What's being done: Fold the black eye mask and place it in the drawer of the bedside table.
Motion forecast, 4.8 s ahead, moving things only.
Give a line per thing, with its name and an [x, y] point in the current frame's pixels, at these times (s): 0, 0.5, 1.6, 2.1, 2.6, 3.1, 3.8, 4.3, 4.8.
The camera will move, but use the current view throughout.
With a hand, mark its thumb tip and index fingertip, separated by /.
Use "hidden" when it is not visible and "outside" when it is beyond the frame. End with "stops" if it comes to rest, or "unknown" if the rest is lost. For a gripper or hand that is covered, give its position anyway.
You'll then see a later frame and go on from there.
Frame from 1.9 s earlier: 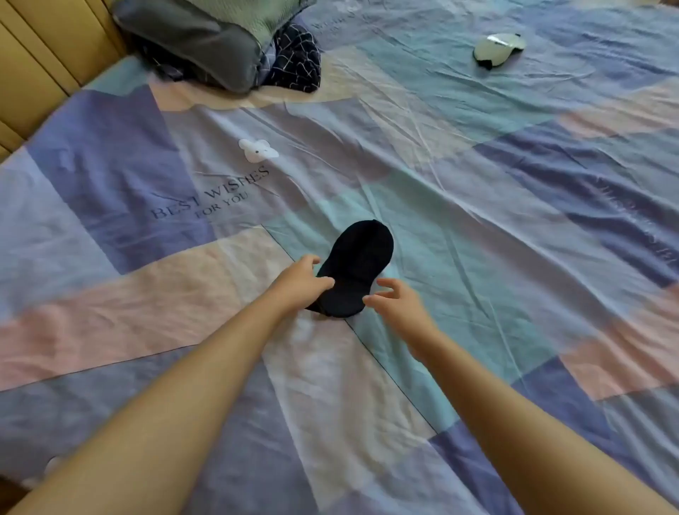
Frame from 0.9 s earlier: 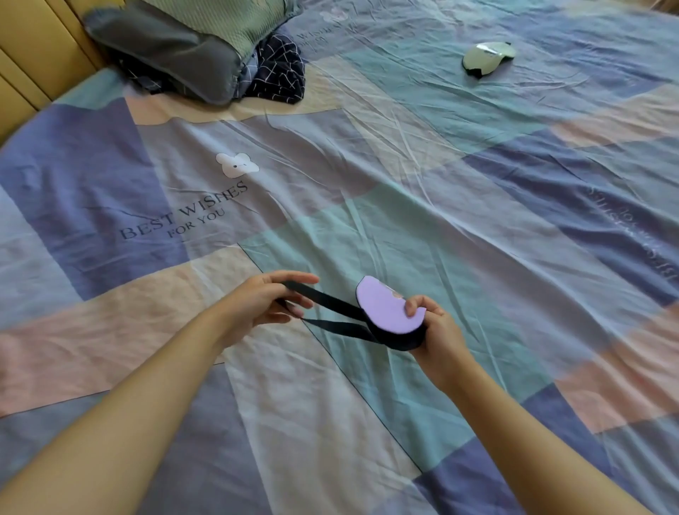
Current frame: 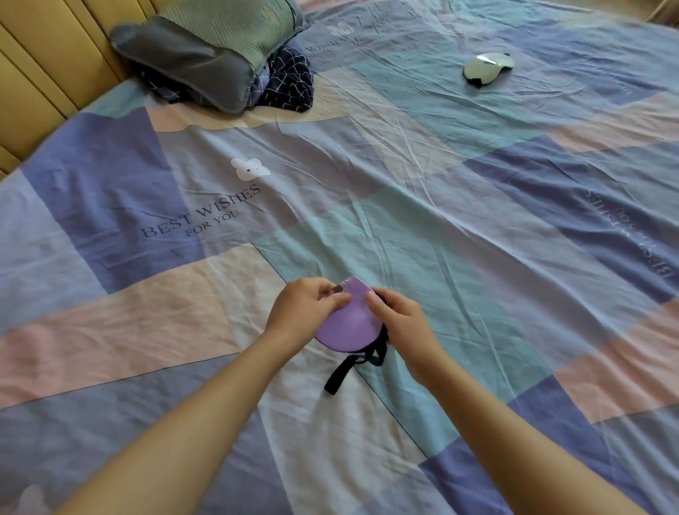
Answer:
black eye mask with purple reverse: [350, 321] [307, 307] [320, 311] [335, 346] [351, 353] [355, 342] [365, 333] [341, 330] [262, 370]
left hand: [351, 294]/[342, 303] [307, 287]/[282, 304] [316, 290]/[301, 311] [357, 329]/[335, 333] [372, 334]/[362, 340] [370, 303]/[364, 308] [354, 310]/[354, 306] [324, 315]/[333, 315] [208, 356]/[218, 353]
right hand: [365, 296]/[352, 300] [358, 324]/[367, 344] [384, 304]/[384, 272] [361, 340]/[357, 286] [364, 360]/[344, 337] [364, 336]/[355, 328] [375, 316]/[385, 302] [356, 347]/[341, 329] [288, 378]/[260, 361]

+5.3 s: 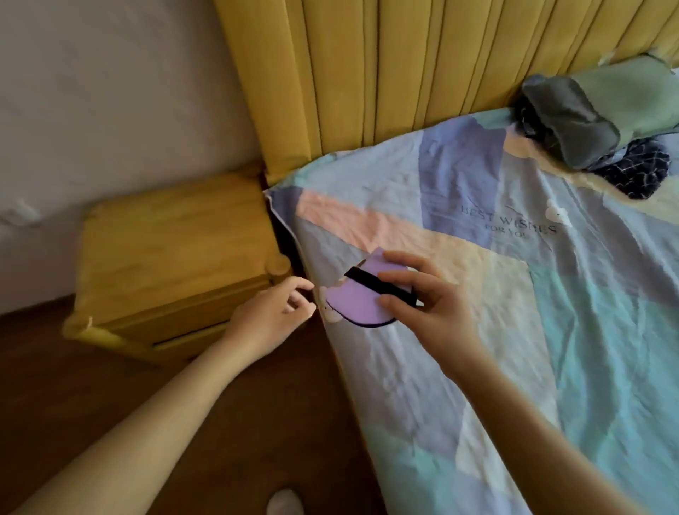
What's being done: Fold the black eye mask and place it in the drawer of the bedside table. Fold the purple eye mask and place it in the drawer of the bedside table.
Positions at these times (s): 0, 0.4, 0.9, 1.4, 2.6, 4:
black eye mask with purple reverse: [367, 291] [199, 317] [194, 332] [212, 321] [248, 325] [45, 261]
wooden bedside table drawer: [191, 314] [191, 314] [191, 314] [211, 313] [191, 341] [191, 341]
left hand: [314, 300]/[316, 285] [172, 337]/[178, 327] [169, 316]/[191, 320] [154, 309]/[191, 311] [238, 333]/[243, 325] [75, 84]/[103, 93]
right hand: [381, 302]/[377, 280] [209, 313]/[194, 298] [199, 328]/[186, 319] [218, 316]/[207, 307] [249, 322]/[242, 311] [164, 136]/[133, 87]

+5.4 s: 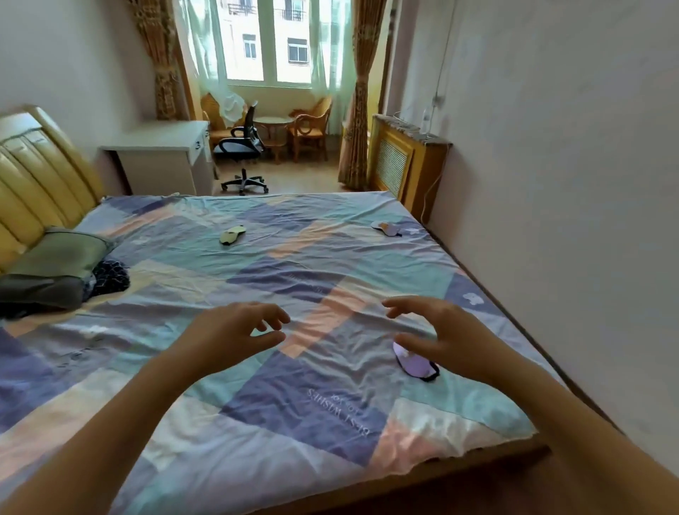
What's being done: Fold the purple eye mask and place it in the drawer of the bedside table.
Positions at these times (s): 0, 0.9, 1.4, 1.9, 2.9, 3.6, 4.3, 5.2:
purple eye mask with bear print: [414, 359] [414, 359] [410, 356] [417, 346] [404, 324] [375, 331] [383, 343] [415, 345]
left hand: [287, 334]/[291, 323] [435, 331]/[434, 329] [412, 354]/[397, 339] [415, 332]/[410, 331] [411, 317]/[408, 315] [379, 328]/[375, 328] [390, 338]/[387, 336] [421, 332]/[419, 333]
right hand: [394, 339]/[381, 302] [485, 318]/[473, 308] [431, 346]/[423, 335] [426, 335]/[423, 332] [423, 327]/[417, 338] [434, 316]/[433, 319] [428, 331]/[422, 321] [423, 346]/[417, 335]

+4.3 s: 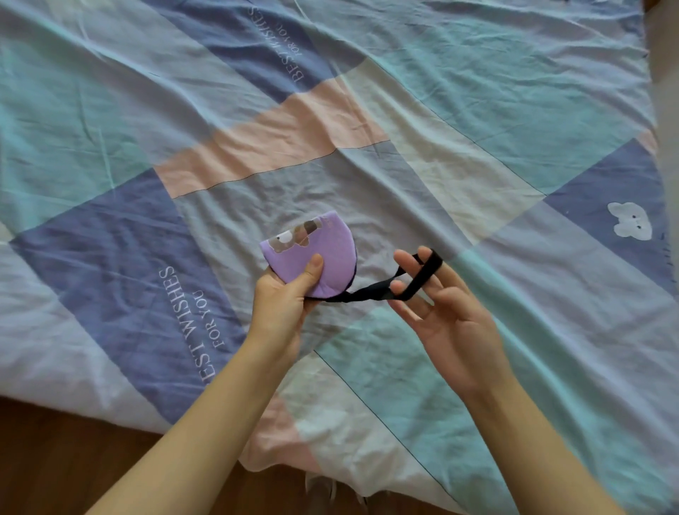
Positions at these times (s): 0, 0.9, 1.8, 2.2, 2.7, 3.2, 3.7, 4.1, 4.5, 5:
purple eye mask with bear print: [312, 254] [383, 296] [348, 244] hidden hidden hidden hidden hidden outside outside
left hand: [319, 257]/[318, 247] [391, 293]/[396, 282] [280, 192]/[308, 199] unknown
right hand: [423, 290]/[415, 261] [375, 329]/[386, 285] [343, 262]/[336, 215] unknown

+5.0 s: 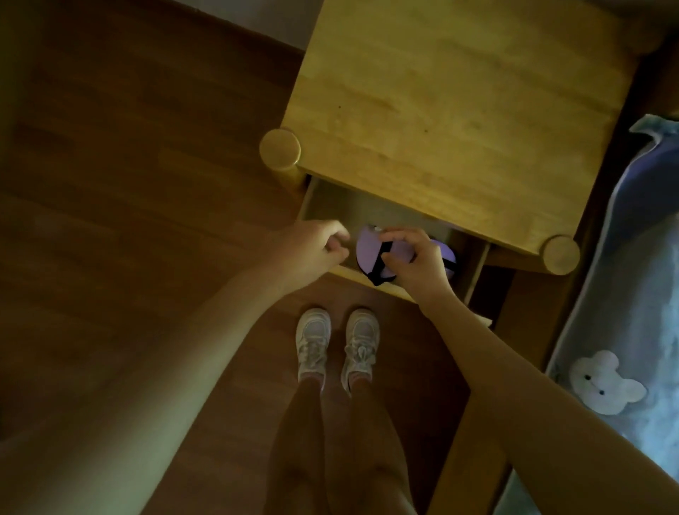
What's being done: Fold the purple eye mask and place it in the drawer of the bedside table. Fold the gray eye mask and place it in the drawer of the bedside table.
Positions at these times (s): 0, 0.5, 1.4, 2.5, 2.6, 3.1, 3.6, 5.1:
purple eye mask with bear print: [383, 254] [383, 241] [390, 234] hidden hidden hidden hidden hidden
left hand: [349, 248]/[350, 236] [356, 238]/[357, 229] [373, 226]/[375, 217] unknown
right hand: [387, 257]/[379, 240] [394, 255]/[380, 239] [400, 235]/[390, 220] unknown

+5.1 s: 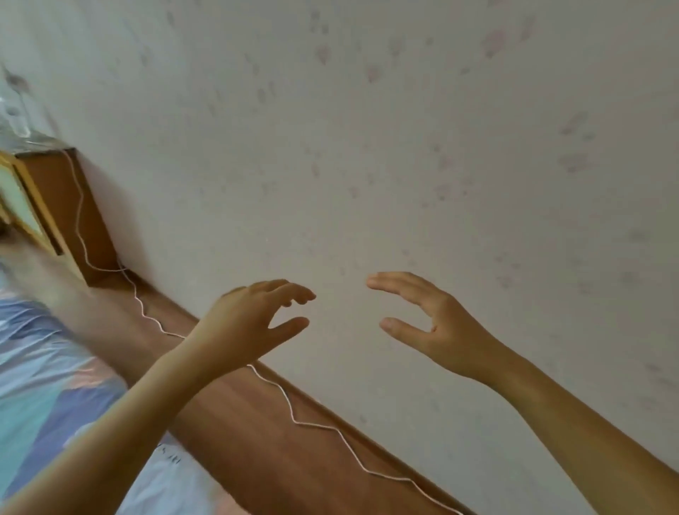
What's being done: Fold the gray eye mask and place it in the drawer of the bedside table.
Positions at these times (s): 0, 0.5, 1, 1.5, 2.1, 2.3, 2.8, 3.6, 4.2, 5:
left hand: [310, 320]/[317, 295] [210, 231]/[209, 216] [142, 214]/[133, 204] [94, 195]/[79, 187] [20, 169]/[11, 163] outside outside outside outside outside
right hand: [379, 321]/[363, 283] [252, 213]/[233, 193] [183, 192]/[161, 175] [137, 172]/[114, 160] [58, 145]/[37, 138] [19, 156]/outside outside outside outside outside

